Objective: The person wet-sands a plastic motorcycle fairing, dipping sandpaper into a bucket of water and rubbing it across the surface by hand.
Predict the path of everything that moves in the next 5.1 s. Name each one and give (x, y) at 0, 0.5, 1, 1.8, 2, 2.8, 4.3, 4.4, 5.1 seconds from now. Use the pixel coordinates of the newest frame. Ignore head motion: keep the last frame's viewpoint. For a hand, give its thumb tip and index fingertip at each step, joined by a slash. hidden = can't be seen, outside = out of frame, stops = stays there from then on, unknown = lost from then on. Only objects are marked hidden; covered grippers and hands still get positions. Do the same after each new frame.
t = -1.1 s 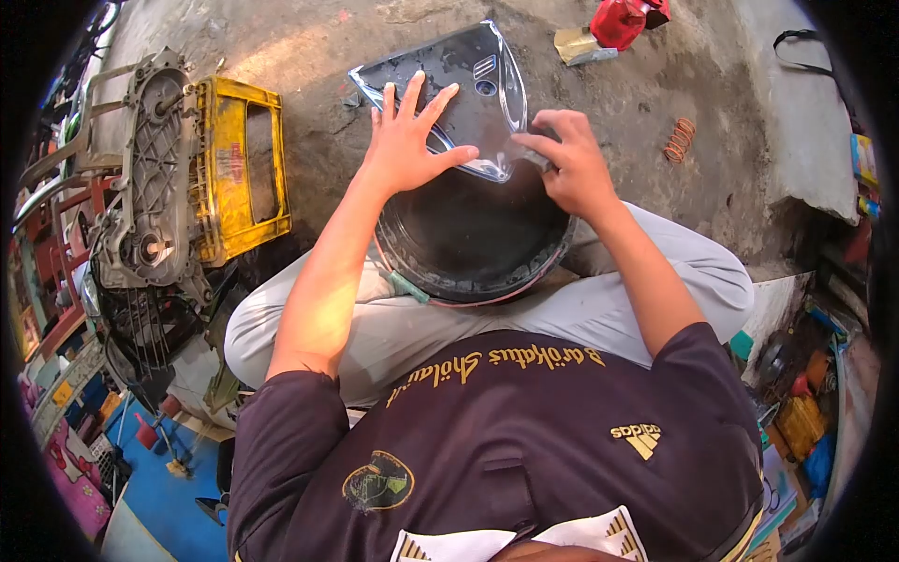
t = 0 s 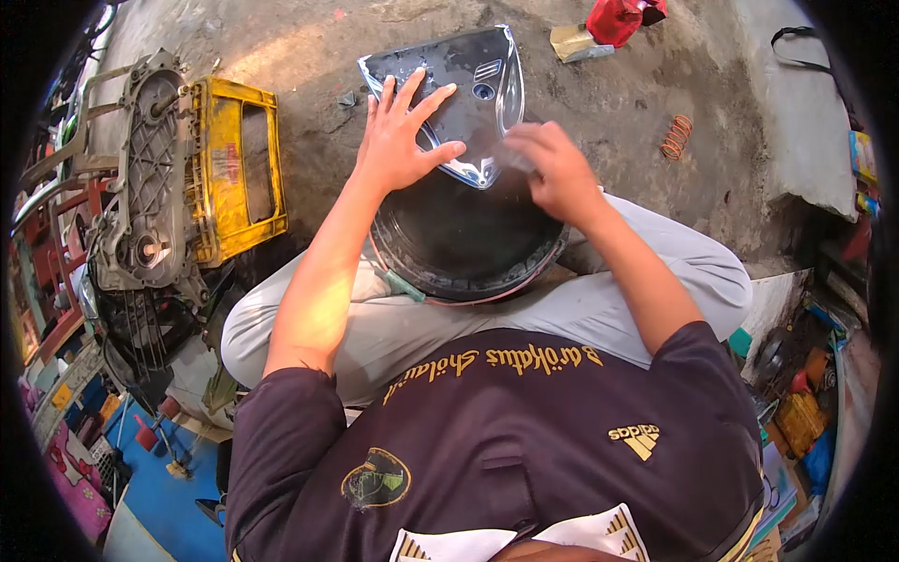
small gray piece of sandpaper: (514, 157) (494, 173) (498, 170) (503, 171) (501, 167) (497, 175) (494, 179) (476, 204) (512, 174)
right hand: (531, 178)/(505, 147) (521, 188)/(488, 161) (506, 185)/(497, 162) (516, 176)/(497, 156) (514, 172)/(497, 152) (511, 177)/(499, 158) (509, 185)/(499, 164) (496, 210)/(476, 197) (520, 176)/(508, 158)

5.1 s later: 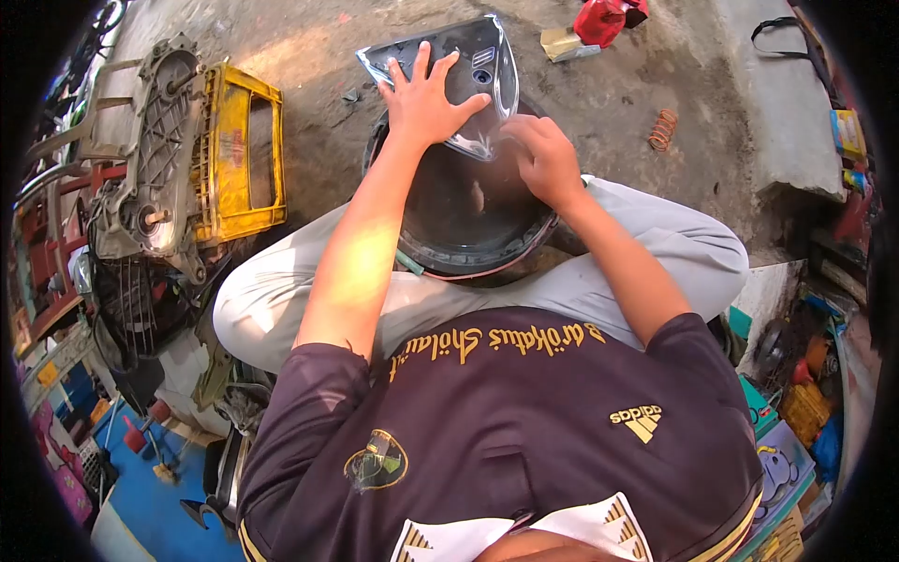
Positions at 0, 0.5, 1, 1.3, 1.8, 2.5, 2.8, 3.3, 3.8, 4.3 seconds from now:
small gray piece of sandpaper: (507, 143) (493, 154) (497, 151) (498, 149) (500, 148) (502, 147) (494, 152) (489, 157) stops
right hand: (514, 146)/(504, 128) (502, 165)/(490, 145) (504, 164)/(494, 147) (506, 158)/(496, 137) (507, 156)/(497, 136) (504, 161)/(495, 143) stops

